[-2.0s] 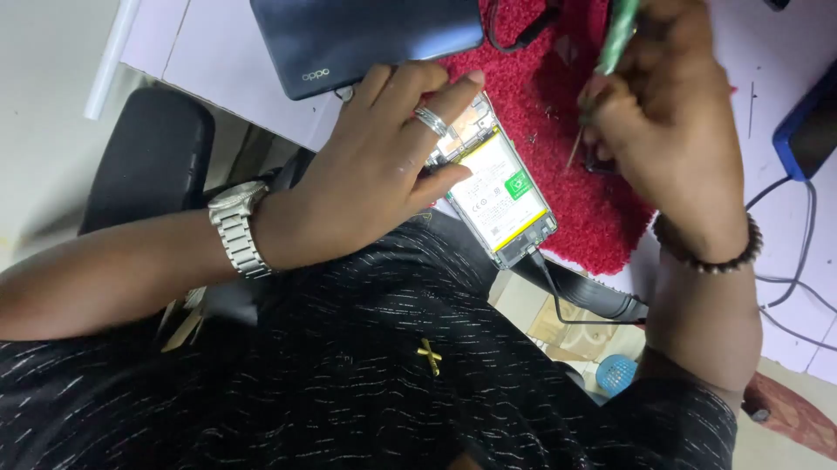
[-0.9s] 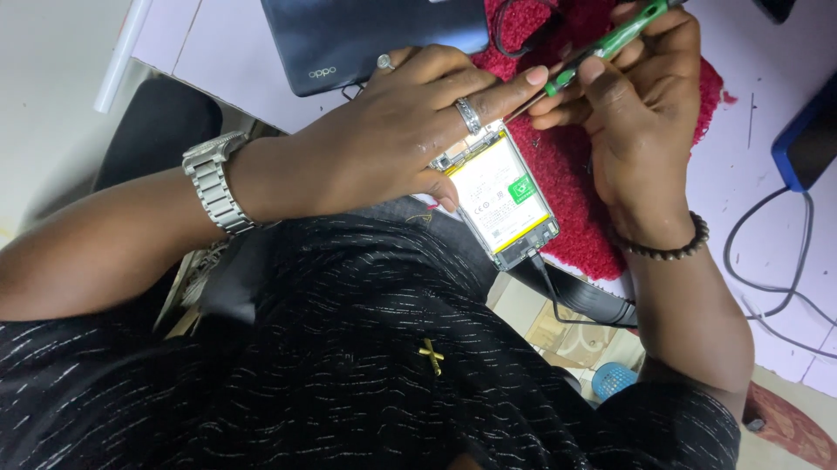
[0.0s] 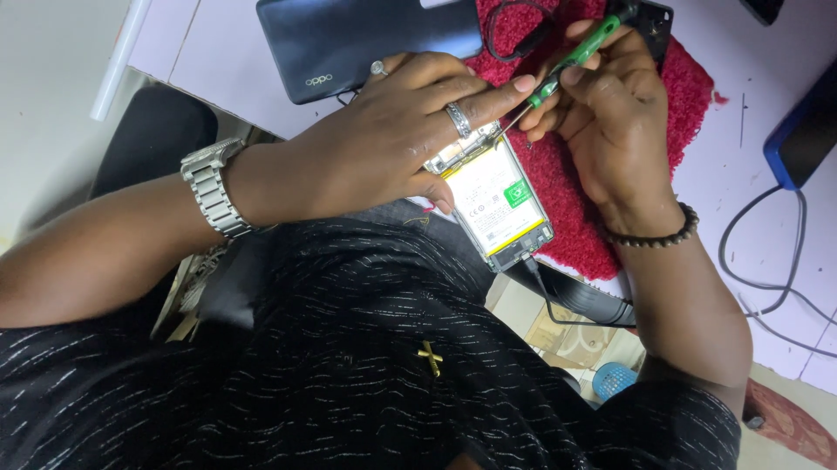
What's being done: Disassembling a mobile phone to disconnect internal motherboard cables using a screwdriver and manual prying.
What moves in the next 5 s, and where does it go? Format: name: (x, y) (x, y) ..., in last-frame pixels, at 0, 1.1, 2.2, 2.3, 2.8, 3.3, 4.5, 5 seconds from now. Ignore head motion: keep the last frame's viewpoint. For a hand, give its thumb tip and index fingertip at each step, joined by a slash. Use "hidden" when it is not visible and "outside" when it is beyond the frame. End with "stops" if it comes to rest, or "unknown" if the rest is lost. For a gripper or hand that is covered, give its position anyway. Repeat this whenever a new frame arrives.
opened smartphone with exposed battery: (490, 193) (492, 193) (490, 193) (490, 192) (540, 162) (569, 158) (623, 130) (514, 228)
green and black screwdriver: (573, 61) (537, 104) (538, 100) (534, 104) (659, 86) (668, 70) (691, 249) (642, 221)
black charging cable: (556, 321) (556, 321) (556, 321) (556, 321) (556, 321) (556, 321) (626, 347) (705, 262)
left hand: (454, 212)/(521, 82) (456, 218)/(442, 114) (451, 204)/(433, 119) (447, 209)/(440, 119) (521, 134)/(524, 91) (549, 185)/(542, 152) (595, 106)/(581, 88) (527, 211)/(527, 167)
right hand: (566, 75)/(572, 36) (505, 125)/(508, 118) (474, 140)/(509, 130) (477, 146)/(504, 147) (601, 89)/(590, 125) (611, 73)/(616, 121) (637, 210)/(659, 204) (817, 74)/(815, 91)

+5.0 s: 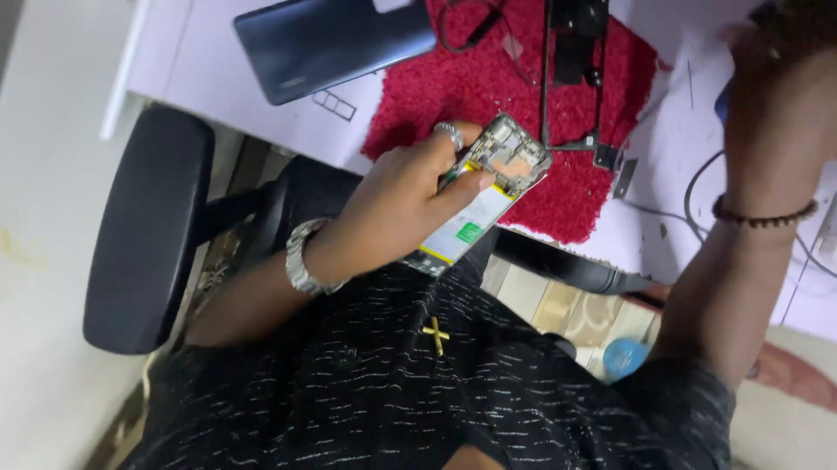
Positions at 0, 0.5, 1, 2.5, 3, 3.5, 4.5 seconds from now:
opened smartphone with exposed battery: (477, 198) (470, 229) (481, 217) (457, 191) (463, 200) stops
green and black screwdriver: (588, 179) (532, 155) (520, 164) (588, 192) (650, 174) (639, 193) (622, 175)
black charging cable: (660, 214) (572, 116) stops
left hand: (485, 180)/(484, 142) (484, 227)/(464, 211) (483, 233)/(470, 205) (432, 148)/(478, 130) (432, 154)/(489, 126) (424, 153)/(494, 148) (427, 156)/(499, 157)
right hand: (739, 32)/(739, 48) (500, 170)/(490, 156) (489, 190)/(493, 178) (539, 175)/(540, 169) (687, 145)/(627, 135) (684, 196)/(646, 172) (667, 167)/(617, 160)

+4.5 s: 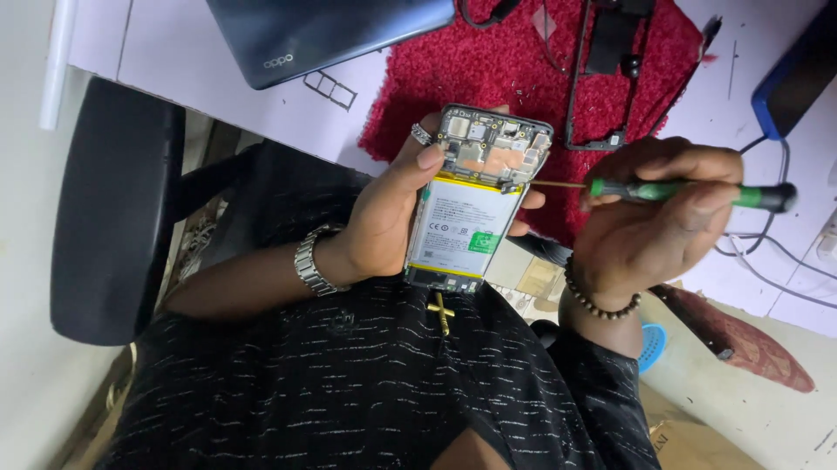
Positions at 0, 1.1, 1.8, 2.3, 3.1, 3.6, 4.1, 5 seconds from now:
opened smartphone with exposed battery: (472, 201) (485, 213) (471, 229) (475, 231) (468, 219) (470, 220) (469, 216) (488, 212)
green and black screwdriver: (667, 192) (630, 197) (586, 211) (580, 204) (598, 198) (564, 201) (569, 186) (588, 182)
left hand: (439, 151)/(520, 150) (490, 237)/(511, 162) (466, 182)/(483, 187) (473, 195)/(498, 191) (455, 160)/(461, 174) (459, 166)/(471, 175) (445, 159)/(481, 169) (472, 187)/(466, 200)
right hand: (725, 193)/(662, 171) (556, 187)/(581, 154) (519, 193)/(549, 175) (517, 196)/(535, 181) (547, 185)/(545, 176) (509, 196)/(540, 196) (515, 180)/(545, 193) (540, 178)/(573, 187)

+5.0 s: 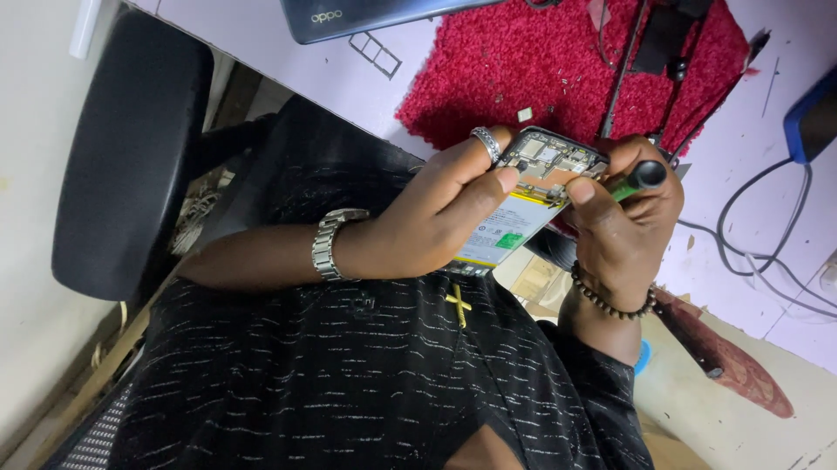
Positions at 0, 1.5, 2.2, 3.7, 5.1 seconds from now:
opened smartphone with exposed battery: (523, 205) (525, 216) (522, 193) (501, 182) (503, 181)
green and black screwdriver: (628, 185) (643, 223) (626, 202) (625, 159) (613, 163)
left hand: (514, 176)/(504, 190) (507, 180)/(530, 172) (546, 173)/(528, 145) (530, 136)/(513, 119) (529, 148)/(503, 128)
right hand: (579, 177)/(610, 189) (576, 196)/(606, 210) (559, 176)/(585, 184) (571, 157)/(560, 150) (559, 154)/(565, 164)

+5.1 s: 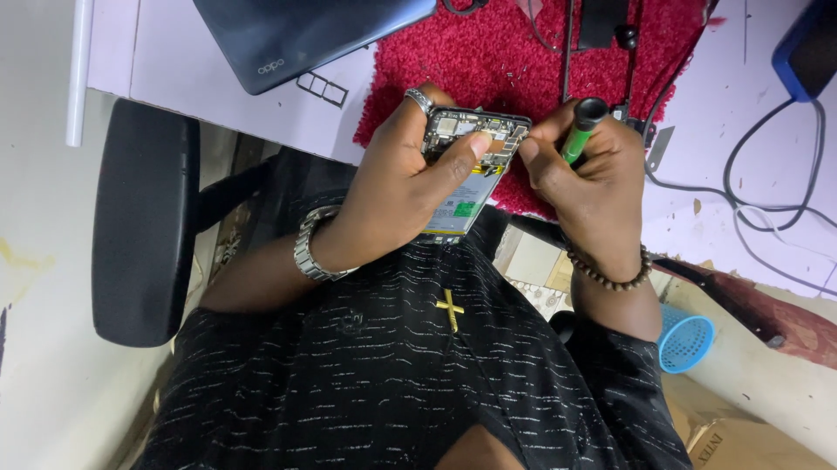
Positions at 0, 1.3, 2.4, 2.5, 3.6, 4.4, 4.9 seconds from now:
opened smartphone with exposed battery: (471, 178) (459, 164) (463, 170) (463, 171) (461, 172) stops
green and black screwdriver: (578, 140) (671, 138) (663, 135) (656, 162) (632, 130) (565, 138) (567, 139)
left hand: (482, 142)/(457, 128) (463, 118)/(452, 104) (467, 129)/(456, 118) (469, 133)/(454, 119) (467, 131)/(455, 116) (466, 134)/(448, 119) (463, 136)/(448, 118)
right hand: (525, 141)/(531, 150) (741, 136)/(669, 122) (718, 137)/(656, 117) (711, 166)/(646, 136) (574, 125)/(581, 160) (515, 141)/(522, 146) (515, 141)/(519, 141)

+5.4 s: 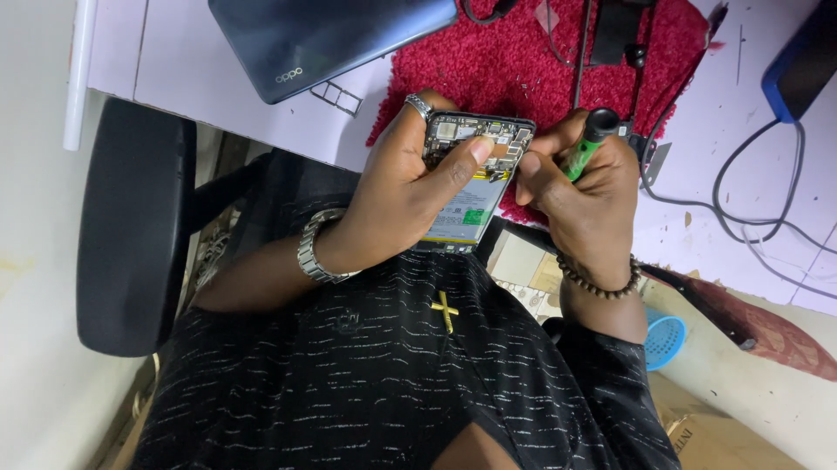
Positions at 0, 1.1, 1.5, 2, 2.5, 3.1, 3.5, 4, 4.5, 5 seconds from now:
opened smartphone with exposed battery: (472, 185) (471, 184) (472, 185) (474, 182) (475, 185) (477, 209) (481, 223) (485, 230) (488, 231) (484, 217)
green and black screwdriver: (583, 155) (585, 155) (585, 158) (579, 160) (583, 162) (596, 206) (600, 216) (600, 233) (594, 229) (614, 217)
left hand: (482, 148)/(465, 127) (480, 149)/(461, 131) (481, 147)/(463, 132) (482, 160)/(463, 136) (477, 168)/(461, 143) (481, 219)/(472, 194) (477, 240)/(473, 206) (480, 246)/(480, 212) (487, 246)/(485, 215) (488, 227)/(483, 197)
right hand: (524, 151)/(535, 157) (526, 150)/(535, 157) (523, 151)/(537, 161) (522, 153)/(542, 168) (521, 153)/(549, 170) (533, 203)/(546, 199) (533, 212)/(547, 206) (536, 218)/(556, 218) (535, 215)/(560, 219) (542, 206)/(553, 192)

